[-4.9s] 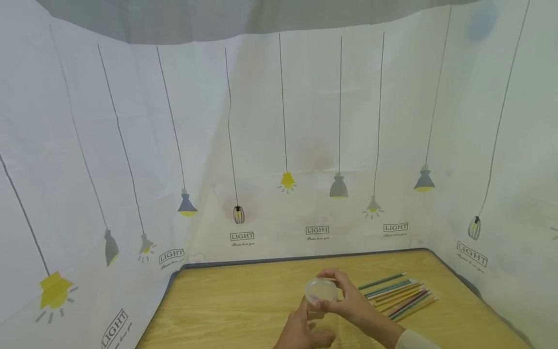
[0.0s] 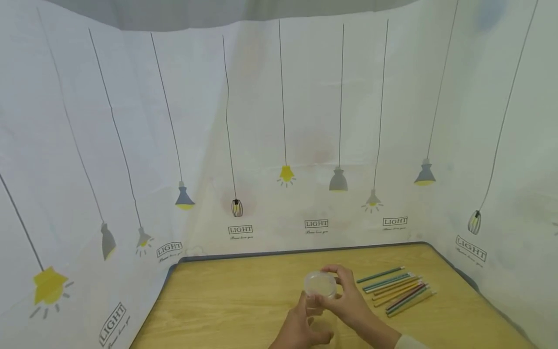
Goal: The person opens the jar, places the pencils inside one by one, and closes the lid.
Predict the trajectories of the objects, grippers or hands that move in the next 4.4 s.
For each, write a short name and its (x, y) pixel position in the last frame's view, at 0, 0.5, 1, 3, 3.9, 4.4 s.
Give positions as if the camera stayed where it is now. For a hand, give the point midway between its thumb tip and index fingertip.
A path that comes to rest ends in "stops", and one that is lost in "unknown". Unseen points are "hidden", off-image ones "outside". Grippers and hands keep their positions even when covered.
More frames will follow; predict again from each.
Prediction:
clear plastic jar lid: (320, 284) (320, 280) (336, 273) hidden hidden hidden
right hand: (315, 277) (316, 271) (331, 266) unknown

